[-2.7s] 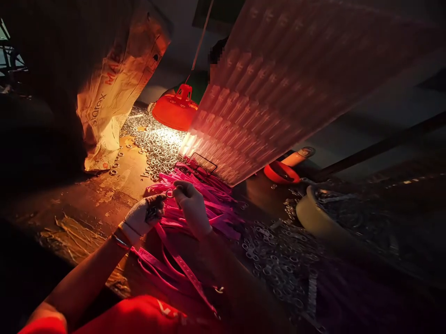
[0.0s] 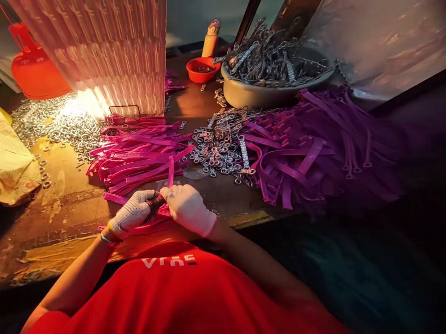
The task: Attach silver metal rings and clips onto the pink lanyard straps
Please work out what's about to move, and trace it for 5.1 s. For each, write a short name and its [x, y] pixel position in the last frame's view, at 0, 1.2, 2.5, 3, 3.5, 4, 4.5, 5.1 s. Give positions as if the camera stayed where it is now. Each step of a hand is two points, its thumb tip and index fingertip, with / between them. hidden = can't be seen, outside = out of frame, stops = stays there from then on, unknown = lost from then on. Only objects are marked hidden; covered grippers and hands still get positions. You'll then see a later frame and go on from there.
handful of silver metal rings: [153, 205] hidden [154, 212] [149, 219] [151, 222] [146, 215] [151, 210] [155, 193]
pink lanyard strap: [171, 173] [151, 205] [124, 221] [124, 221] hidden hidden hidden hidden
silver metal clip: [164, 195] [183, 202] hidden hidden hidden hidden hidden hidden
silver metal clip: hidden hidden [163, 198] [163, 196] [158, 199] [159, 189] [159, 197] [180, 182]
left hand: [167, 200]/[159, 209] [131, 203]/[133, 196] [160, 195]/[168, 188] [156, 201]/[166, 197] [161, 203]/[162, 207] [146, 193]/[158, 198] [157, 196]/[157, 206] [162, 178]/[160, 188]
right hand: [168, 197]/[165, 194] [179, 199]/[185, 195] [166, 198]/[160, 191] [161, 193]/[164, 186] [160, 199]/[157, 191] [161, 191]/[160, 185] [162, 197]/[157, 191] [179, 192]/[173, 185]

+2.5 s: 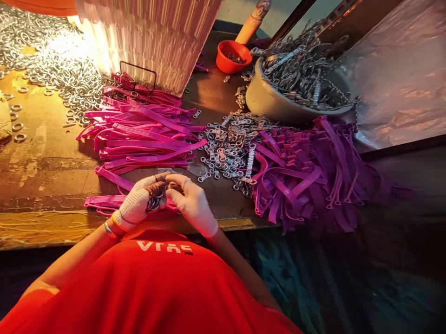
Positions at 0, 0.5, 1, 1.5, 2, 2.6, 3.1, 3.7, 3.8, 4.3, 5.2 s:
handful of silver metal rings: [155, 199] [148, 206] [150, 210] [145, 202] [153, 197] [161, 180] [182, 173] [180, 161] [177, 169] hidden hidden
pink lanyard strap: hidden hidden hidden hidden hidden hidden hidden hidden hidden [144, 165] [135, 165]
silver metal clip: [168, 186] [168, 184] [163, 187] [168, 177] [163, 185] [190, 174] [195, 169] [202, 152] [195, 161] [190, 174] [181, 193]
left hand: [167, 184]/[174, 176] [161, 190]/[170, 186] [167, 192]/[165, 197] [151, 177]/[161, 185] [163, 184]/[159, 194] [175, 166]/[167, 175] [193, 164]/[189, 172] [200, 152]/[191, 161] [194, 157]/[182, 171] [183, 190]/[178, 190] [159, 187]/[159, 191]
right hand: [171, 188]/[166, 179] [168, 182]/[171, 174] [166, 188]/[163, 178] [169, 179]/[170, 173] [168, 186]/[162, 178] [186, 184]/[181, 175] [201, 168]/[193, 169] [207, 153]/[198, 151] [199, 163]/[191, 158] [184, 184]/[181, 181] [176, 193]/[184, 188]

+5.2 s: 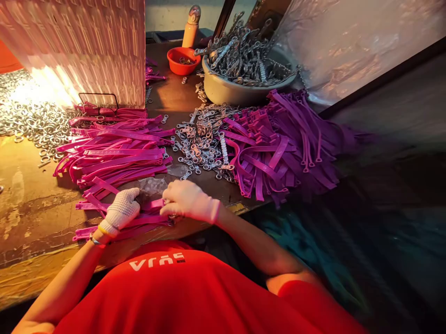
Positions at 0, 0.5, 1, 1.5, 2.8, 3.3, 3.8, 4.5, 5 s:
handful of silver metal rings: hidden [130, 213] [140, 215] [140, 219] [138, 219] [141, 212] [142, 222] [124, 227] [143, 227]
pink lanyard strap: hidden hidden hidden hidden [117, 184] [118, 185] [123, 188] [111, 197] [111, 197]
silver metal clip: hidden [184, 146] [151, 199] [154, 200] [153, 198] [150, 203] [154, 207] hidden hidden
silver metal clip: hidden hidden hidden hidden hidden hidden hidden [186, 184] [171, 190]
left hand: [142, 203]/[143, 206] [136, 190]/[147, 198] [148, 195]/[147, 206] [154, 202]/[150, 208] [147, 196]/[147, 209] [152, 209]/[151, 211] [153, 211]/[152, 221] [143, 210]/[148, 196] [160, 213]/[160, 209]
right hand: [160, 203]/[168, 196] [181, 157]/[179, 159] [151, 205]/[148, 195] [157, 205]/[155, 206] [159, 200]/[151, 196] [155, 204]/[157, 202] [155, 211]/[159, 205] [187, 185]/[182, 181] [147, 204]/[140, 199]

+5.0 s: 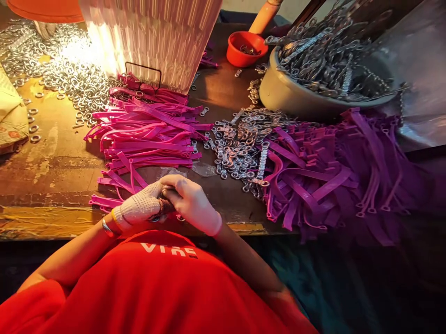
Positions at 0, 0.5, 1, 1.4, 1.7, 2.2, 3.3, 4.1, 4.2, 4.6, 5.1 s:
handful of silver metal rings: [159, 212] [150, 205] [156, 202] [157, 193] [172, 175] hidden hidden hidden hidden hidden [126, 197]
pink lanyard strap: hidden hidden hidden hidden [163, 129] [147, 128] [147, 169] [144, 167] [158, 196] [158, 190] [152, 193]
silver metal clip: [192, 183] [169, 185] [172, 190] [174, 180] [180, 160] [188, 131] [174, 192] [189, 198] [190, 202] [189, 203] hidden
left hand: [180, 203]/[180, 199] [165, 187]/[163, 199] [172, 192]/[163, 200] [176, 174]/[170, 186] [189, 165]/[188, 169] [175, 141]/[184, 133] [169, 205]/[173, 208] [160, 198]/[164, 204] [154, 196]/[158, 200] [138, 187]/[145, 186] [137, 174]/[144, 174]
right hand: [168, 190]/[162, 183] [173, 185]/[172, 172] [171, 188]/[168, 190] [175, 185]/[173, 183] [196, 127]/[192, 133] [189, 131]/[184, 136] [179, 193]/[176, 186] [185, 204]/[193, 199] [185, 205]/[194, 200] [182, 207]/[192, 203] [198, 173]/[203, 176]

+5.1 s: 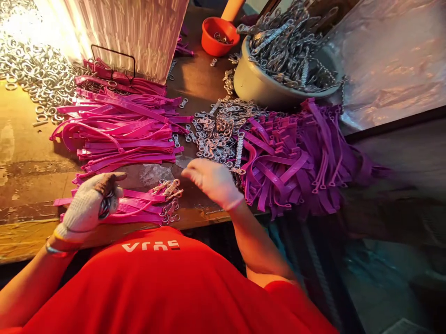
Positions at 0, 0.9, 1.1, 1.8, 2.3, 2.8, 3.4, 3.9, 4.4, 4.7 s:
handful of silver metal rings: [107, 203] [132, 212] [131, 214] [123, 201] [117, 191] hidden hidden hidden [122, 213] [130, 210]
pink lanyard strap: hidden hidden hidden [100, 142] [88, 154] [122, 172] [125, 170] [127, 191] hidden hidden
silver metal clip: hidden [153, 197] [151, 198] [152, 173] [140, 176] [145, 196] [148, 198] hidden hidden hidden
silver metal clip: hidden hidden hidden hidden hidden hidden hidden [180, 162] [177, 165] [141, 193]
left hand: [116, 177]/[125, 176] [152, 197]/[148, 210] [152, 199]/[144, 210] [128, 169]/[132, 166] [133, 169]/[133, 179] [149, 202]/[144, 210] [147, 205]/[146, 213] [114, 183]/[121, 185] [138, 192]/[139, 197] [143, 193]/[144, 188]
right hand: [181, 169]/[186, 172] [156, 192]/[145, 186] [152, 197]/[143, 193] [148, 179]/[145, 179] [146, 179]/[137, 171] [151, 192]/[150, 191] [150, 206]/[156, 198] [181, 169]/[185, 165] [179, 167]/[176, 165] [144, 200]/[139, 184]

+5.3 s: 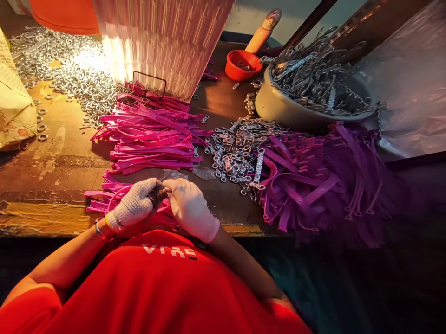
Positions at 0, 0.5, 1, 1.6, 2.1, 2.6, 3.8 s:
handful of silver metal rings: [155, 197] [157, 170] [155, 187] [152, 210] [155, 206] hidden [152, 209]
pink lanyard strap: hidden [166, 138] [173, 141] [160, 165] [159, 168] [150, 190] [121, 191]
silver metal clip: [165, 188] [173, 165] [181, 142] [171, 190] [171, 196] [183, 191] hidden
left hand: [167, 192]/[161, 199] [182, 158]/[174, 168] [173, 152]/[177, 138] [171, 188]/[164, 202] [168, 200]/[163, 208] [137, 186]/[139, 187] [173, 194]/[168, 198]
right hand: [170, 191]/[166, 187] [194, 135]/[190, 142] [183, 139]/[179, 146] [176, 194]/[170, 191] [170, 202]/[169, 191] [175, 205]/[183, 198] [166, 196]/[159, 190]

